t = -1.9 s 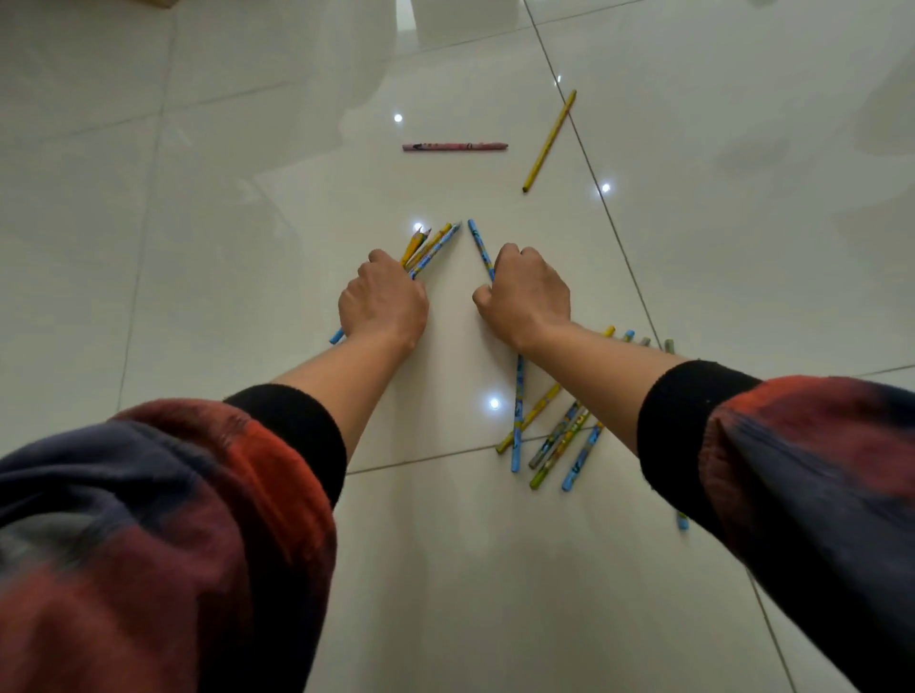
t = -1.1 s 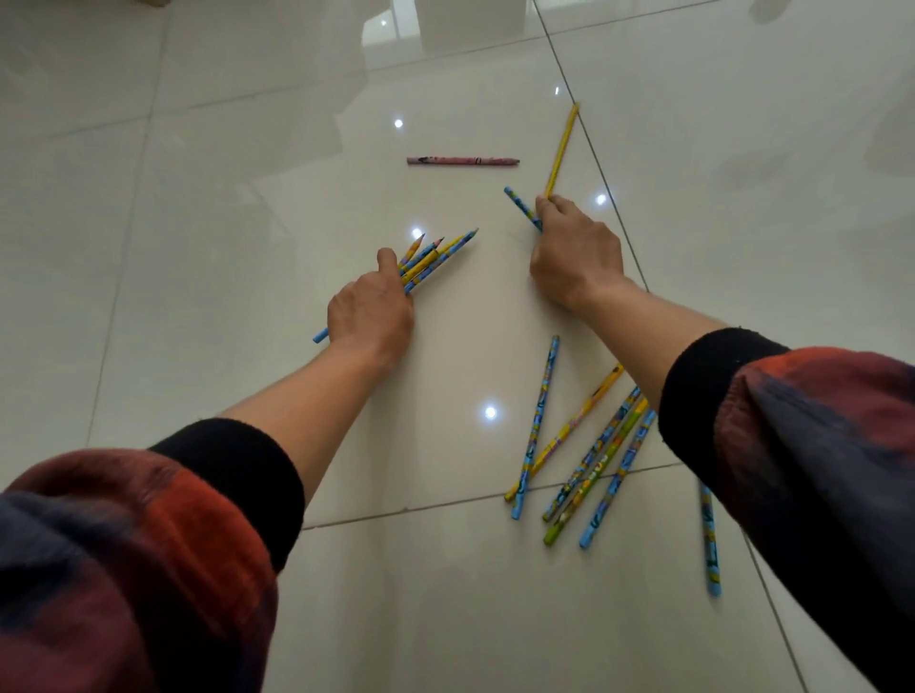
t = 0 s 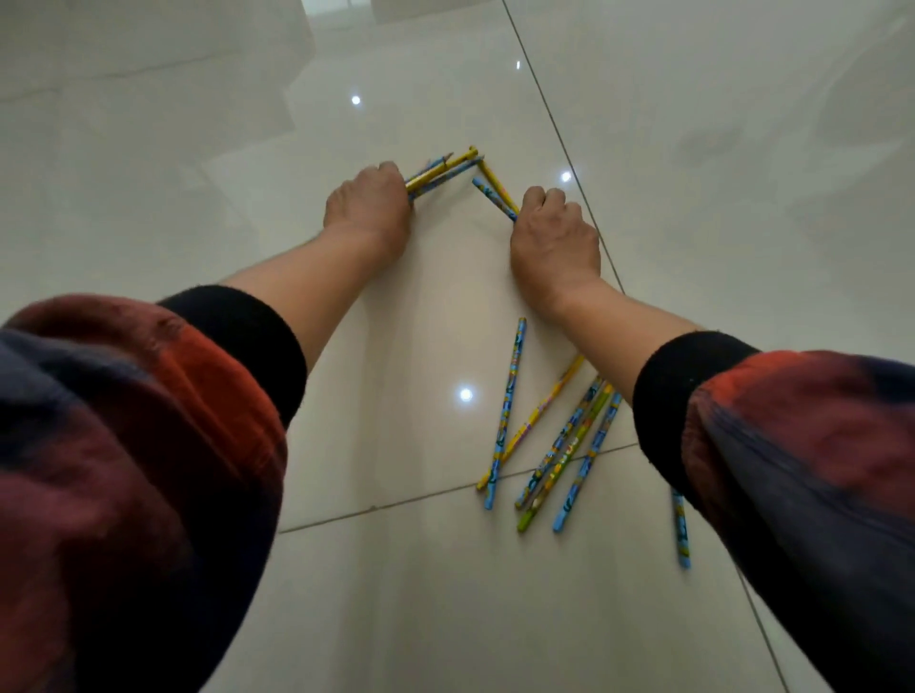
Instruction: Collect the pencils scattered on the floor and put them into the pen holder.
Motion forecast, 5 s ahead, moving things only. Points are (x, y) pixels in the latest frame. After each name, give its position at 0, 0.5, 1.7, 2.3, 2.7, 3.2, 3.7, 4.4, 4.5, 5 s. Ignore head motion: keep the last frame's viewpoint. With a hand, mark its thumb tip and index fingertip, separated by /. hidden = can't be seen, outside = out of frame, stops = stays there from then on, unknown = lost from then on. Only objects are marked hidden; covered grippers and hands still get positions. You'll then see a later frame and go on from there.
bunch of pencils: (397, 193) (392, 307) (490, 372) (553, 410) (547, 410) (502, 401) (491, 415) (554, 374) (570, 371) (515, 395)
blue patterned pencil: (518, 220) (565, 260) (643, 357) hidden hidden hidden hidden hidden hidden hidden
yellow pencil: (512, 206) (546, 248) (651, 340) (682, 389) (677, 392) (647, 391) (625, 373) hidden hidden hidden
blue patterned pencil: (506, 413) (506, 413) (659, 411) (678, 444) (671, 439) (655, 428) hidden hidden hidden hidden
yellow patterned pencil: (533, 419) (533, 419) (639, 386) (660, 418) (658, 415) (639, 416) hidden hidden hidden hidden
gray-blue patterned pencil: (562, 436) (562, 436) (562, 436) (562, 436) (554, 434) (508, 407) (545, 419) (545, 419) (608, 422) (520, 450)
green patterned pencil: (566, 456) (566, 456) (566, 456) (566, 456) (548, 454) (493, 438) hidden hidden hidden hidden
blue patterned pencil: (678, 500) (678, 500) (678, 500) (673, 497) (635, 505) (644, 512) (683, 493) hidden hidden hidden
left hand: (402, 194)/(383, 180) (407, 314)/(381, 299) (520, 389)/(501, 389) (586, 450)/(556, 444) (574, 460)/(546, 434) (496, 431)/(485, 413) (530, 430)/(484, 424) (613, 379)/(551, 389) (624, 380)/(565, 383) (539, 409)/(508, 407)
right hand: (538, 213)/(537, 197) (569, 262)/(575, 252) (641, 352)/(660, 334) (619, 403)/(667, 387) (613, 393)/(646, 424) (589, 418)/(632, 421) (613, 385)/(626, 384) (643, 357)/(636, 368) (645, 369)/(631, 376) (617, 359)/(620, 373)

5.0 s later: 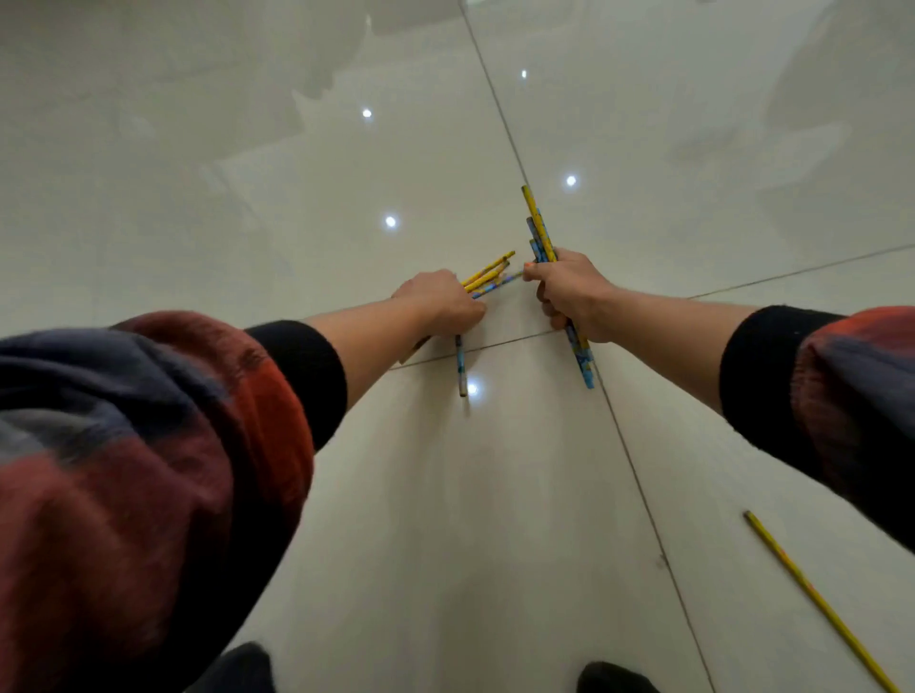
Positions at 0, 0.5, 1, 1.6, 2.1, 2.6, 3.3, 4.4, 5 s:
bunch of pencils: (455, 296) (125, 354) outside outside hidden hidden hidden hidden hidden
left hand: (472, 305)/(451, 307) (136, 347)/(147, 362) outside outside unknown
right hand: (529, 266)/(529, 275) (150, 290)/(170, 333) outside unknown

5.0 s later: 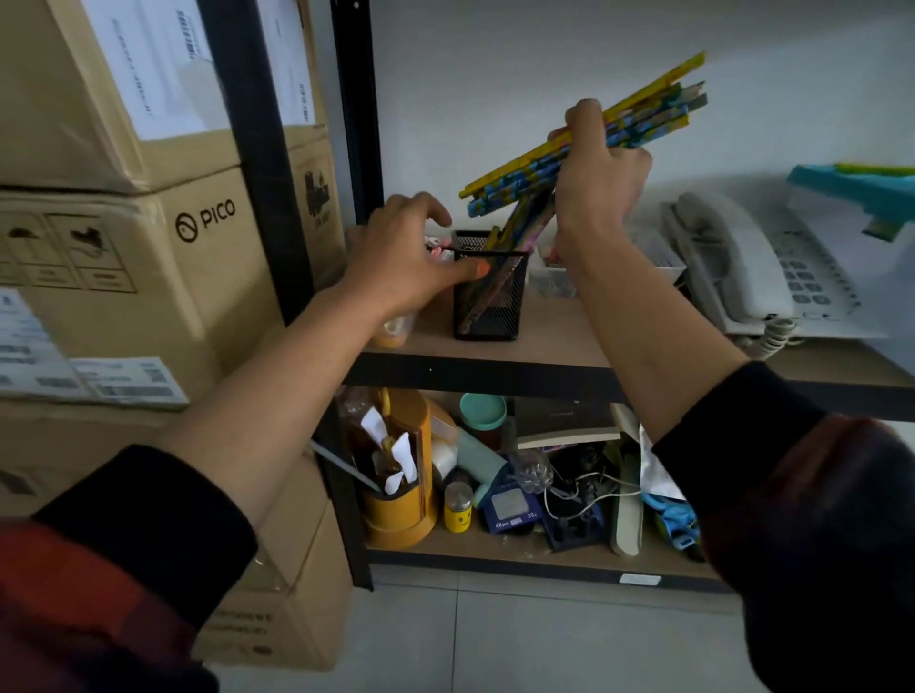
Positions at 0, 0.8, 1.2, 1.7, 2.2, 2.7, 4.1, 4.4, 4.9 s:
bunch of pencils: (586, 143) (513, 220) (499, 233) (507, 243) (507, 243) hidden hidden hidden hidden
left hand: (494, 267)/(455, 226) (478, 255)/(464, 240) (477, 253)/(470, 251) (495, 303)/(479, 276) (643, 618)/(640, 599) outside unknown
right hand: (572, 118)/(577, 144) (474, 135)/(573, 102) (503, 124)/(483, 165) (645, 196)/(633, 203) (668, 549)/(670, 561) outside unknown

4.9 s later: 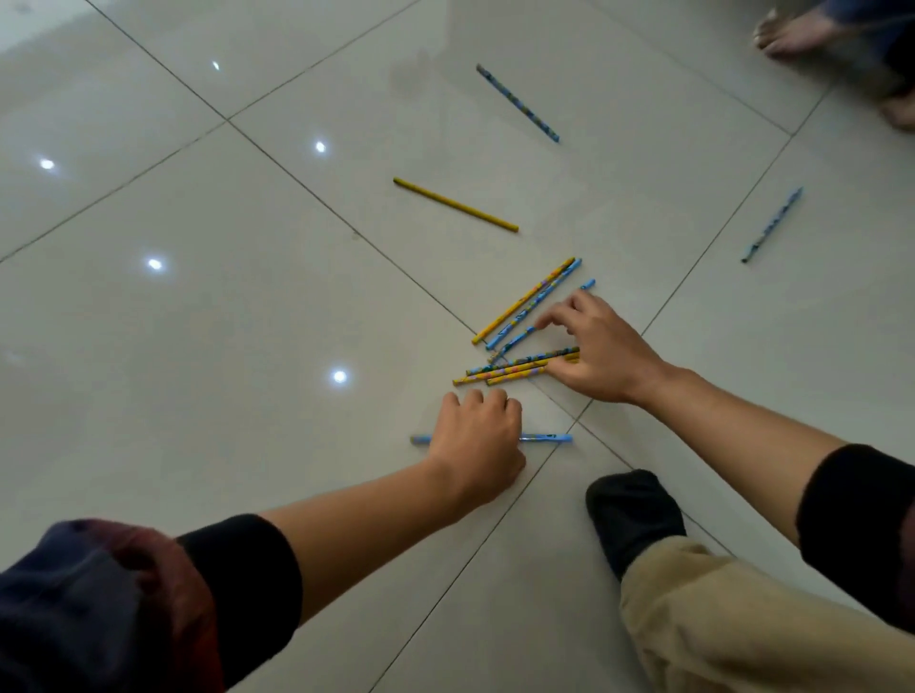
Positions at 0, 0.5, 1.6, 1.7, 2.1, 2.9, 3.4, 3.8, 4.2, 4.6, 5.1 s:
yellow pencil: (456, 206) (456, 206) (456, 206) (456, 206) (456, 206) (436, 239) hidden hidden hidden hidden hidden
dark blue patterned pencil: (518, 103) (518, 103) (518, 103) (518, 103) (518, 103) (513, 97) (488, 160) (327, 219) hidden hidden hidden
blue patterned pencil: (772, 224) (772, 224) (767, 202) (738, 195) (584, 230) (524, 138) (500, 169) (326, 213) hidden hidden hidden
blue patterned pencil: (493, 439) (503, 366) hidden hidden hidden hidden hidden hidden hidden hidden hidden
bunch of blue and yellow pencils: (526, 336) (534, 324) (522, 288) (513, 284) (473, 251) (452, 226) (397, 224) (322, 258) (27, 328) outside outside
left hand: (516, 438)/(505, 415) (536, 371)/(527, 313) (538, 283)/(521, 282) (530, 279)/(511, 279) (484, 247)/(474, 237) (470, 216)/(456, 211) (411, 201)/(393, 207) (352, 180)/(347, 228) outside/(24, 290) outside unknown
right hand: (554, 361)/(541, 330) (608, 338)/(596, 311) (692, 247)/(701, 246) (681, 247)/(682, 244) (604, 249)/(604, 235) (527, 148)/(534, 119) (513, 178)/(519, 167) (367, 254)/(355, 259) (146, 337)/(179, 390) outside unknown

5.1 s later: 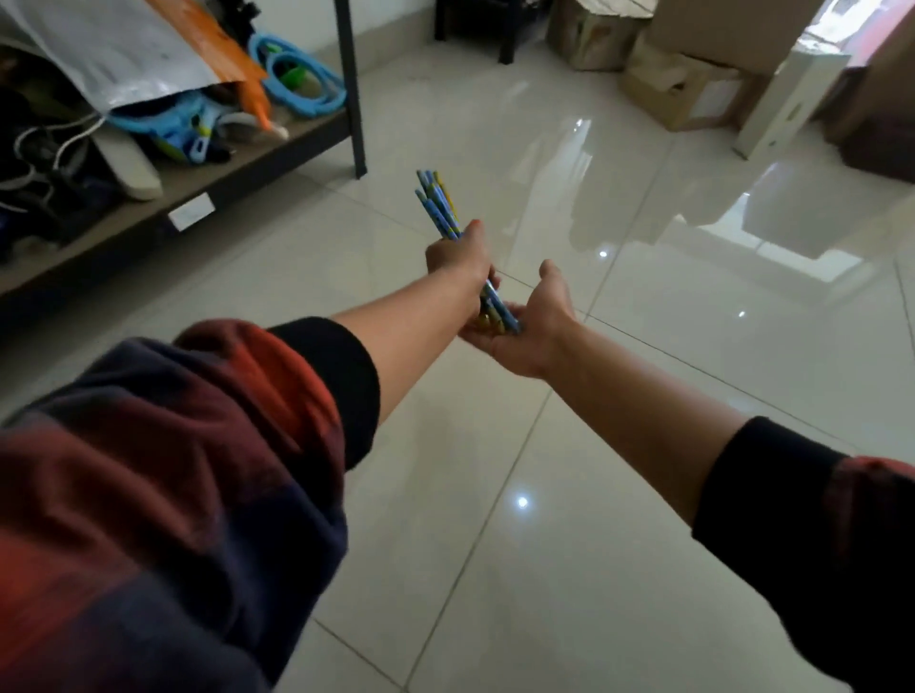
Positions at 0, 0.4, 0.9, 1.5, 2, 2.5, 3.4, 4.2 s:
bunch of blue and yellow pencils: (465, 254) (410, 239) (246, 339) (58, 228) outside hidden hidden hidden
left hand: (474, 225)/(483, 256) (434, 221)/(436, 250) (287, 326)/(257, 351) (114, 261)/(7, 204) outside unknown
right hand: (535, 261)/(467, 304) (434, 242)/(388, 281) (228, 246)/(223, 273) outside/(9, 220) outside unknown

